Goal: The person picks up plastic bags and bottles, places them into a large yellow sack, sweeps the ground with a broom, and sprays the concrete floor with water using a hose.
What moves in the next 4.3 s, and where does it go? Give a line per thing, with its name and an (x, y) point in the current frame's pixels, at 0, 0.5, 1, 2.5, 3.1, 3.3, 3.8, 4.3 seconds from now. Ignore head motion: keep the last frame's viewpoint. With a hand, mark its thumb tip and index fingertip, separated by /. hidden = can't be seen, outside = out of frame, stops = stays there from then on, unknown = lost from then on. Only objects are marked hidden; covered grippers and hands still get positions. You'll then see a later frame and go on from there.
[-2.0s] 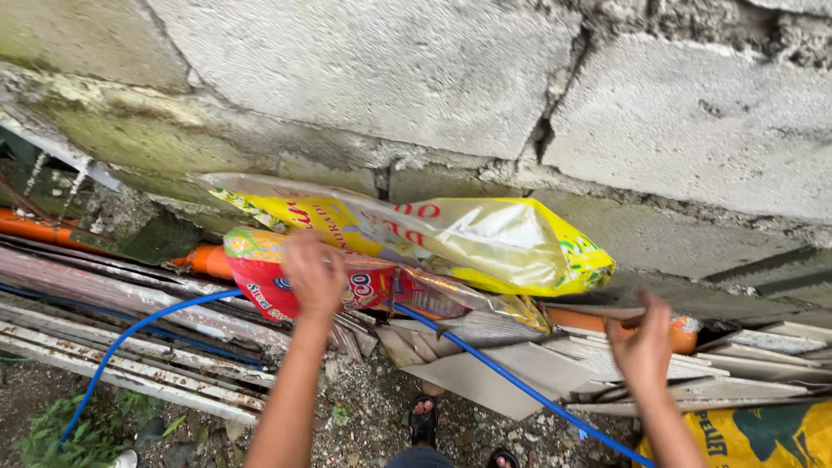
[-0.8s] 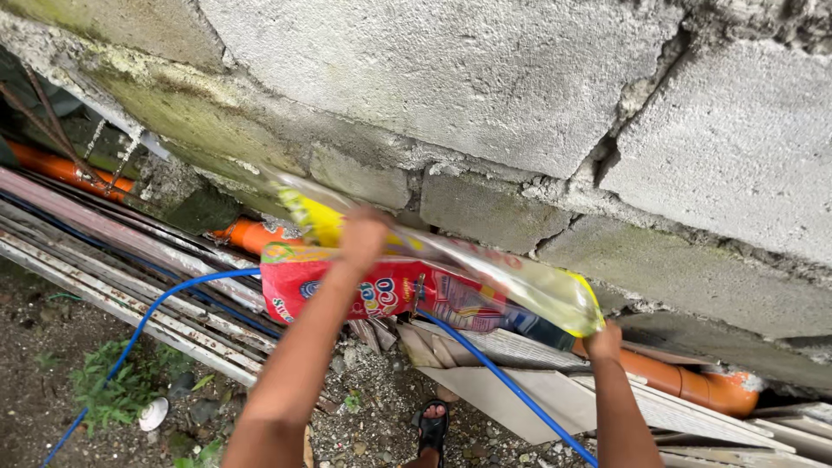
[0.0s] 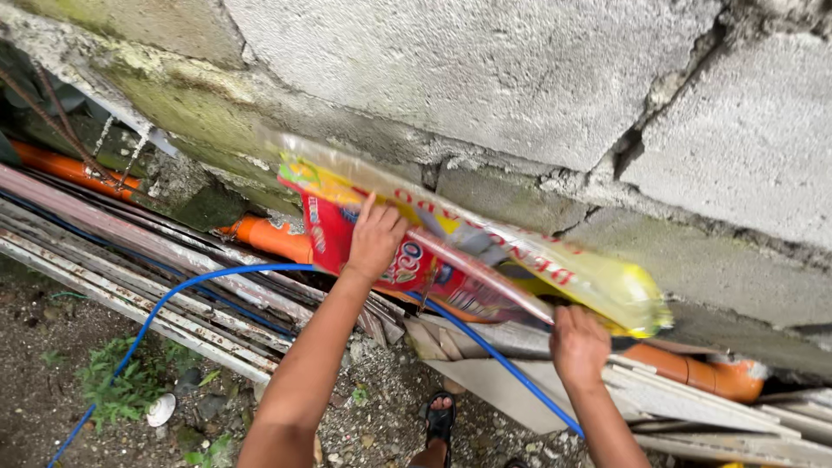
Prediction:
yellow and clear rice sack: (474, 241) (456, 243) (461, 258) (454, 244) stops
red Super Coco rice sack: (410, 260) (402, 273) (396, 272) (467, 333) stops
left hand: (399, 235)/(402, 229) (390, 248)/(394, 244) (368, 236)/(370, 230) outside outside outside outside outside
right hand: (558, 324)/(554, 310) (555, 328)/(553, 319) (574, 320)/(565, 296) outside outside outside outside outside

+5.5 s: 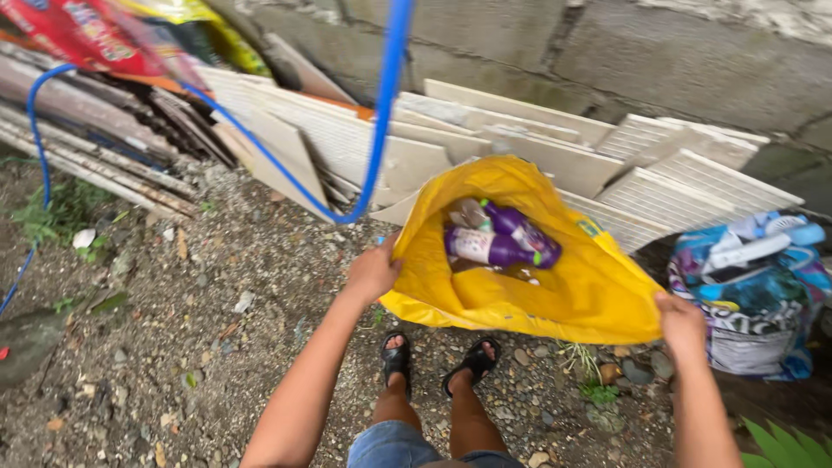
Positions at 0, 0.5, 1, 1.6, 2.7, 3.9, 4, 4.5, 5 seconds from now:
large yellow feed sack: (507, 260) (433, 240) (482, 286) (502, 247) (500, 230) (515, 239) (516, 239) (523, 240) (540, 237)
left hand: (400, 260)/(396, 232) (252, 151)/(257, 142) (430, 196)/(436, 200) (425, 100)/(408, 68) (519, 189)/(444, 149) (393, 177)/(414, 179) (377, 188)/(395, 184) (439, 208)/(400, 175) (455, 291)/(460, 291)
right hand: (655, 289)/(659, 289) (612, 249)/(609, 265) (597, 332)/(591, 335) (595, 327)/(589, 339) (583, 198)/(600, 208) (662, 253)/(656, 250) (683, 258)/(678, 251) (616, 228)/(674, 183) (615, 119)/(622, 121)

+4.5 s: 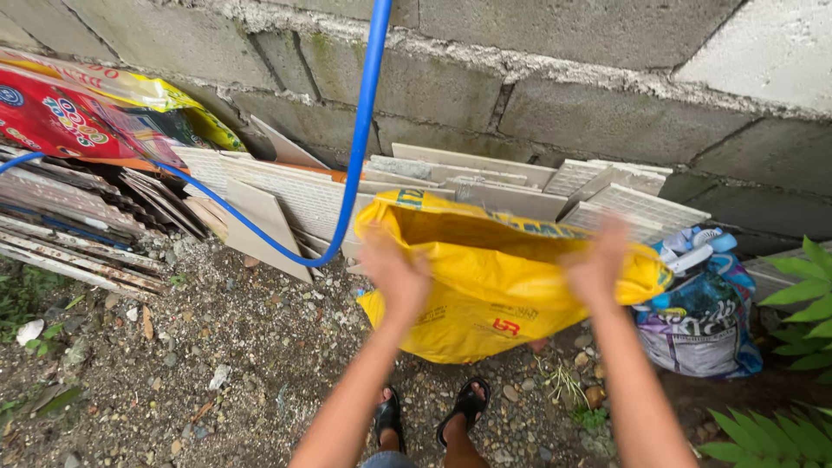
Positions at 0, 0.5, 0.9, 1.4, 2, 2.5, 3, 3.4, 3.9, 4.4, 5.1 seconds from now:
blue Orchids rice sack: (699, 316) (699, 316) (699, 316) (696, 303) (692, 305) (693, 364) outside outside outside (632, 437) outside
bunch of white and light blue plastic pieces: (692, 251) (692, 251) (692, 251) (692, 251) (692, 251) (692, 251) (636, 378) (644, 391) (678, 278) (542, 227) (487, 261)
left hand: (417, 256)/(379, 231) (441, 331)/(446, 330) (474, 305)/(490, 283) (571, 374)/(596, 362) (542, 374)/(563, 366) (590, 385)/(617, 379) (654, 411)/(653, 376) (628, 401)/(640, 398) (754, 247)/(733, 222) (554, 197)/(538, 193) (479, 254)/(464, 251)
right hand: (570, 254)/(607, 211) (551, 165)/(557, 166) (642, 275)/(658, 255) (647, 307)/(659, 294) (699, 311)/(706, 331) (754, 397)/(758, 404) outside outside outside outside outside

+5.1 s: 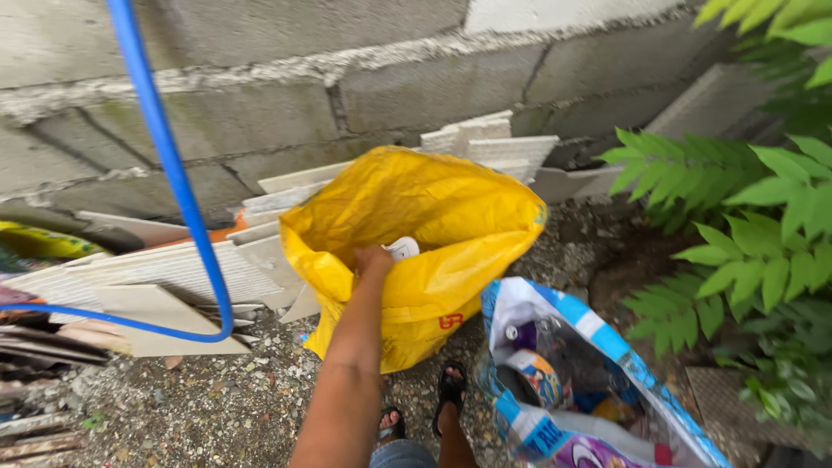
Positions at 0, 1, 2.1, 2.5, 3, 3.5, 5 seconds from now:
large yellow feed sack: (403, 257) (403, 257) (403, 257) (403, 257) (403, 257) (403, 257) (411, 303)
blue Orchids rice sack: (585, 383) (570, 364) (610, 319) (606, 314) (568, 281) (467, 240) (348, 273)
bunch of white and light blue plastic pieces: (400, 250) (410, 298) (410, 298) (410, 298) hidden hidden hidden
left hand: (390, 247)/(377, 250) (476, 401)/(444, 309) (684, 370)/(673, 358) (575, 260)/(572, 240) (384, 249)/(395, 239) (369, 254)/(381, 248) (310, 331)/(301, 334)
right hand: (688, 456)/(678, 447) (689, 450)/(680, 445) (630, 381)/(639, 382) (626, 369)/(627, 369) (695, 290)/(684, 294) (537, 181)/(535, 195) (488, 228)/(485, 225)

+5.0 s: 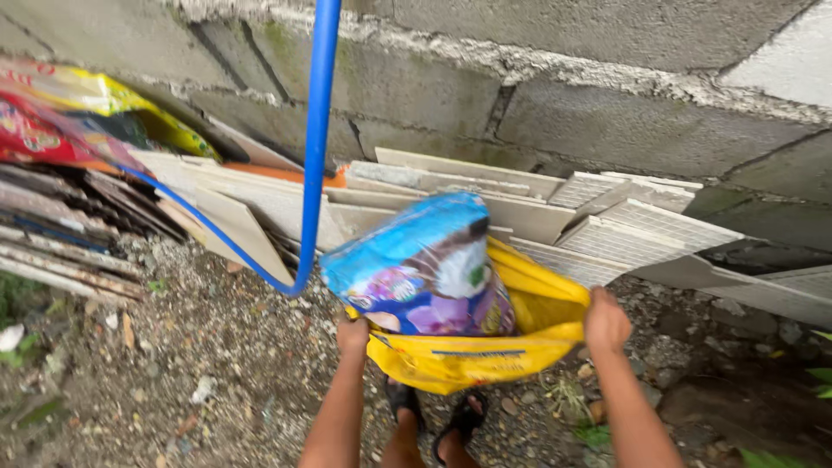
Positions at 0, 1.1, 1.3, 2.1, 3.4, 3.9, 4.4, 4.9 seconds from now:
large yellow feed sack: (474, 338) (517, 262) (490, 277) (504, 276) (522, 322) (504, 301) stops
blue Orchids rice sack: (422, 273) (467, 249) (451, 270) (460, 270) (619, 157) (553, 122) (452, 126) (241, 233)
left hand: (363, 315)/(354, 313) (334, 230)/(339, 242) (334, 256)/(335, 267) (356, 277)/(360, 281) (402, 259)/(387, 262) (455, 213)/(442, 202) (237, 263)/(212, 229) (185, 382)/(179, 367)
right hand: (596, 299)/(593, 292) (688, 191)/(684, 207) (662, 211)/(670, 213) (425, 241)/(420, 233) outside (701, 237)/outside (608, 246)/(627, 232) (424, 276)/(432, 228)

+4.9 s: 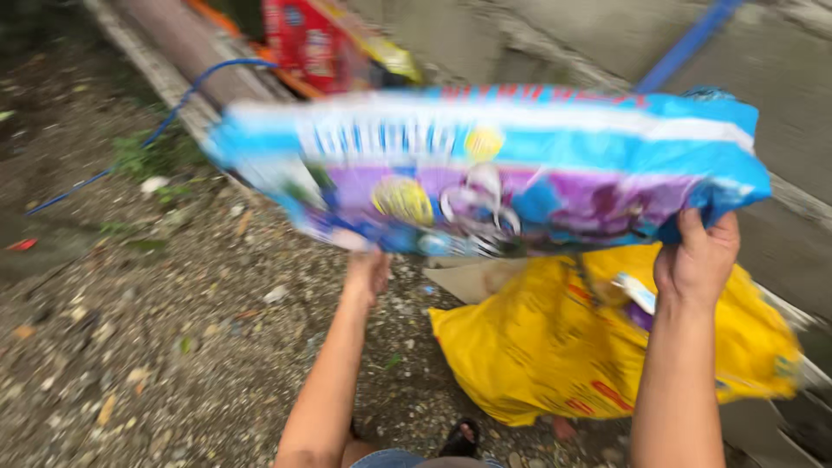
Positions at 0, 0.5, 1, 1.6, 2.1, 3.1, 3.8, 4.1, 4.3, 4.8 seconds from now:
blue Orchids rice sack: (487, 169) (424, 234) (338, 224) (291, 126) (249, 33) (204, 2) (318, 62) (350, 8) (400, 5) (398, 4)
left hand: (376, 244)/(368, 236) (303, 304)/(268, 260) (277, 235)/(273, 228) (205, 132)/(206, 124) (183, 80)/(185, 71) (193, 33)/(198, 27) (308, 115)/(322, 102) (325, 75)/(337, 55) (336, 49)/(352, 34) (331, 68)/(340, 63)
right hand: (683, 204)/(702, 183) (432, 213)/(432, 207) (395, 180)/(401, 170) (418, 126)/(426, 111) (352, 154)/(380, 127) (240, 58)/(227, 19) (347, 19)/(350, 10) outside outside (360, 67)/(362, 40)

